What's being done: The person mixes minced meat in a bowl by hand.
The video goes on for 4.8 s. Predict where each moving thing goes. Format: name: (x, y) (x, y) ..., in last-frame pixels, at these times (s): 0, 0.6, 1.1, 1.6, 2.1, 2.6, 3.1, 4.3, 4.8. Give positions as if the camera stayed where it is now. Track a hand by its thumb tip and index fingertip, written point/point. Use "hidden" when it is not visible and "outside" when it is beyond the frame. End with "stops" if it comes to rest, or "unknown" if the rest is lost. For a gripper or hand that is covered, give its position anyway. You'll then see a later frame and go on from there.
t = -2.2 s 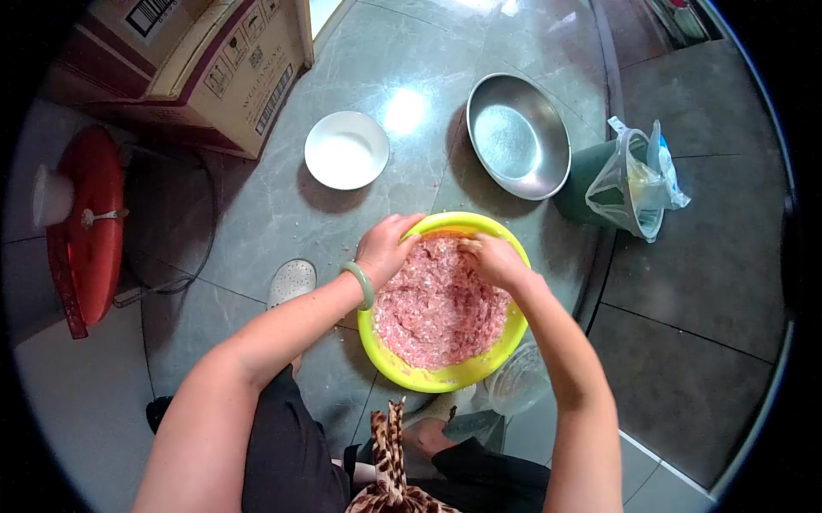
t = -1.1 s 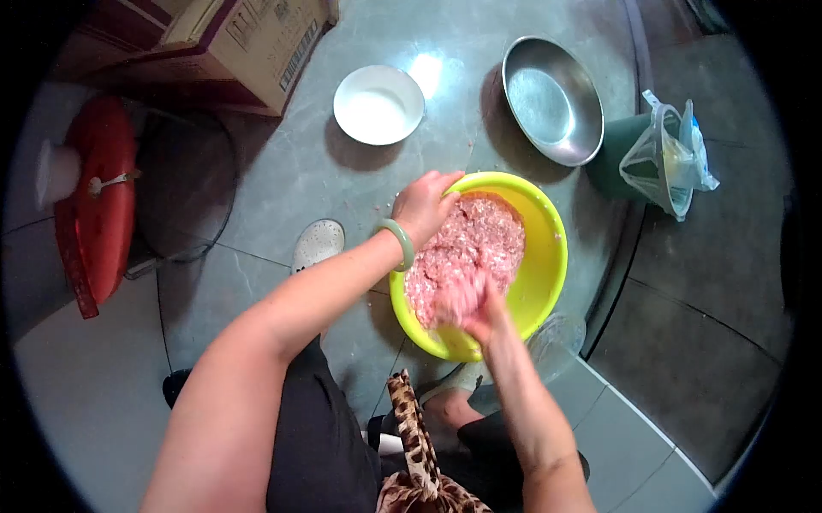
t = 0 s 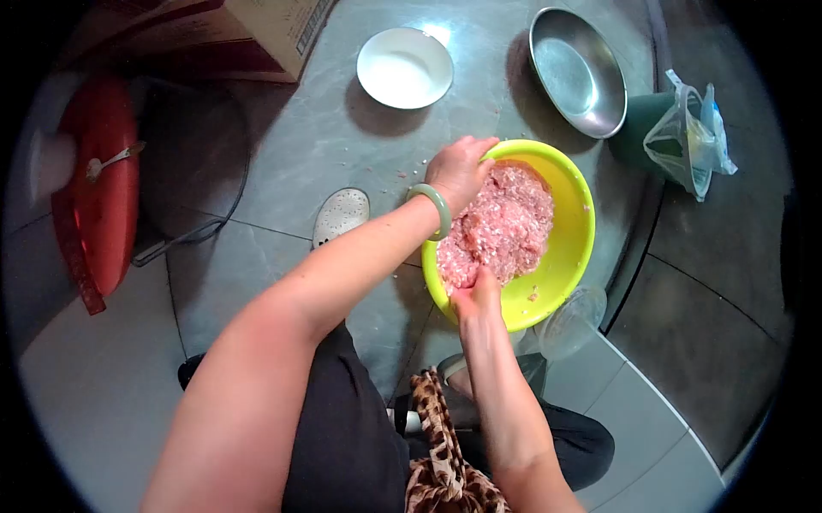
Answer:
right hand: (465, 235)/(454, 223) (550, 218)/(543, 213) (445, 273)/(437, 259) (488, 185)/(495, 158) (451, 217)/(444, 202) (477, 247)/(485, 222) (494, 246)/(498, 227) (471, 274)/(465, 250) (478, 273)/(482, 247)

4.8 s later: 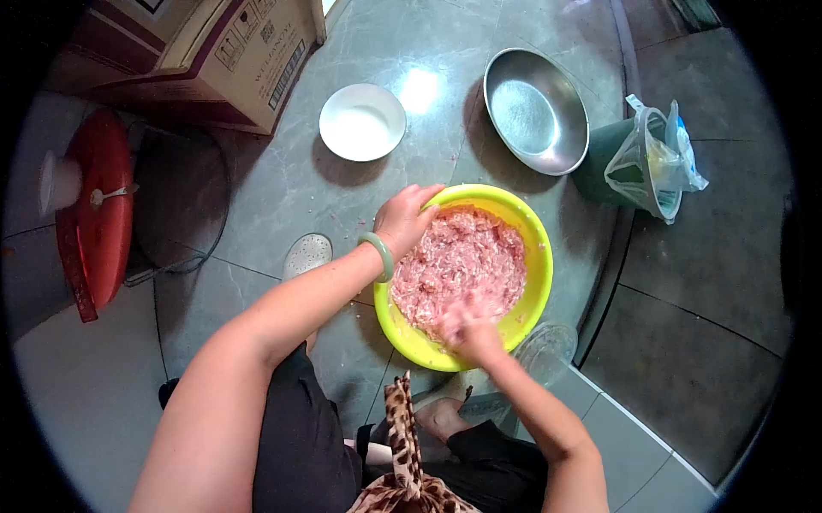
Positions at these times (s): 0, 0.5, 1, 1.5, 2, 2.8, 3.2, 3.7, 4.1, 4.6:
right hand: (436, 312)/(439, 288) (455, 309)/(460, 292) (471, 265)/(472, 235) (461, 237)/(455, 220) (440, 240)/(435, 228) (432, 302)/(428, 284) (457, 298)/(458, 287) (487, 232)/(478, 222) (468, 248)/(473, 236) (478, 277)/(472, 279)

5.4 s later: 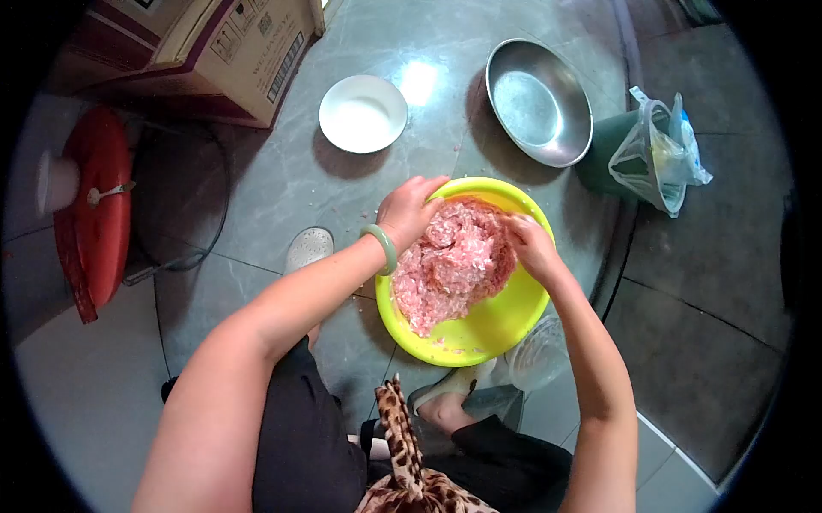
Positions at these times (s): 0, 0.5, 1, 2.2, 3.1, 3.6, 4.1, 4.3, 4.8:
right hand: (500, 211)/(498, 198) (472, 271)/(451, 278) (490, 239)/(465, 234) (472, 194)/(470, 184) (438, 286)/(415, 273) (404, 293)/(391, 277) (424, 306)/(412, 288) (448, 250)/(428, 237) (432, 251)/(426, 231)

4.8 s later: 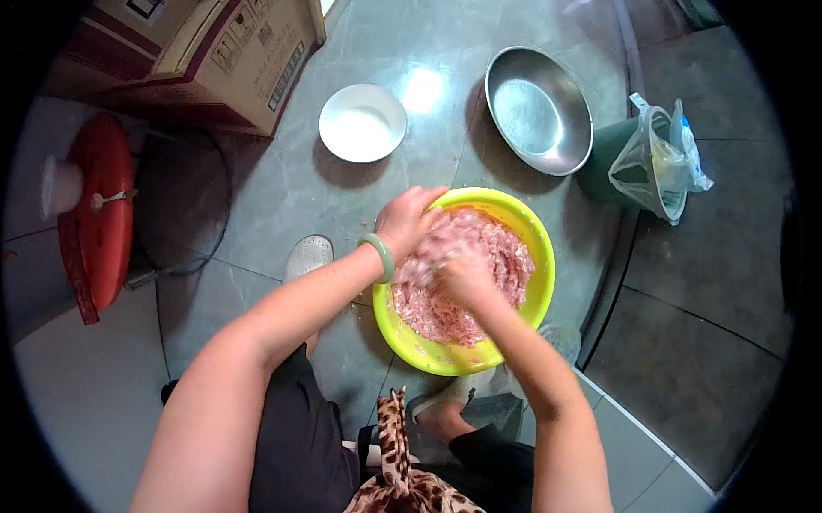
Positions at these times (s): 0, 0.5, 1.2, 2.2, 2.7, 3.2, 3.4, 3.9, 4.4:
right hand: (431, 260)/(426, 240) (433, 280)/(432, 275) (460, 278)/(459, 259) (443, 220)/(436, 211) (418, 291)/(429, 256) (481, 246)/(481, 244) (478, 253)/(474, 254) (439, 268)/(436, 235) (431, 252)/(424, 248)

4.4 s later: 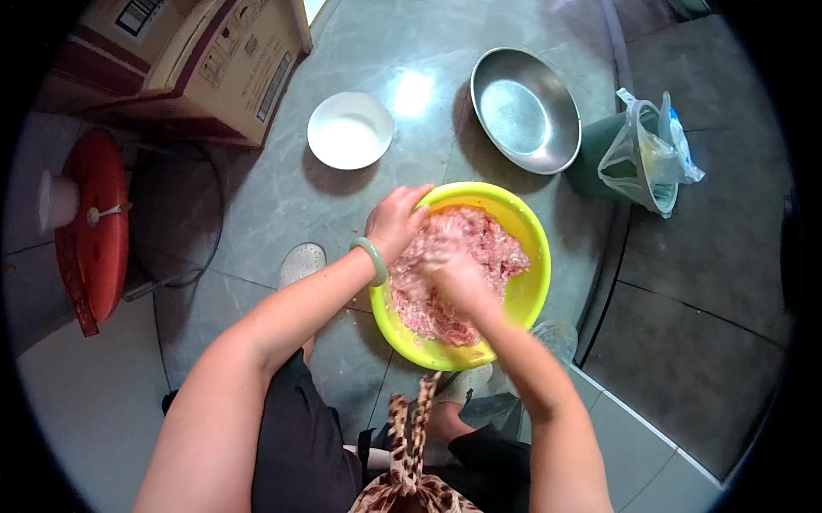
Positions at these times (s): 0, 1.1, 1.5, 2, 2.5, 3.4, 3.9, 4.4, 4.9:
right hand: (423, 254)/(415, 250) (432, 255)/(432, 253) (400, 294)/(397, 278) (415, 306)/(412, 286) (442, 208)/(432, 193) (451, 259)/(459, 223) (453, 250)/(442, 226) (446, 234)/(435, 219) (423, 261)/(414, 243)

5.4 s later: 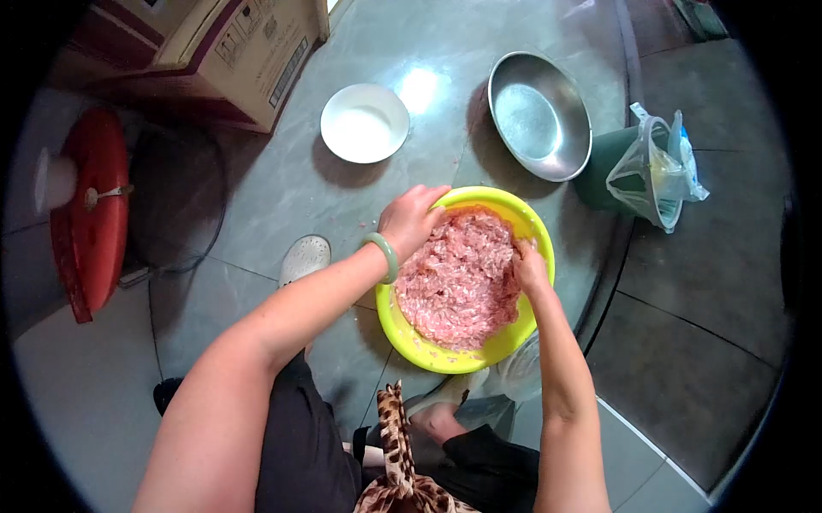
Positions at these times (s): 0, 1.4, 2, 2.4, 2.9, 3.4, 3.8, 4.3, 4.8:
right hand: (504, 232)/(500, 220) (479, 276)/(478, 274) (418, 263)/(405, 250) (453, 296)/(452, 287) (406, 233)/(402, 220) (394, 213)/(399, 198) (432, 307)/(439, 267) (489, 211)/(482, 213) (441, 316)/(430, 300)

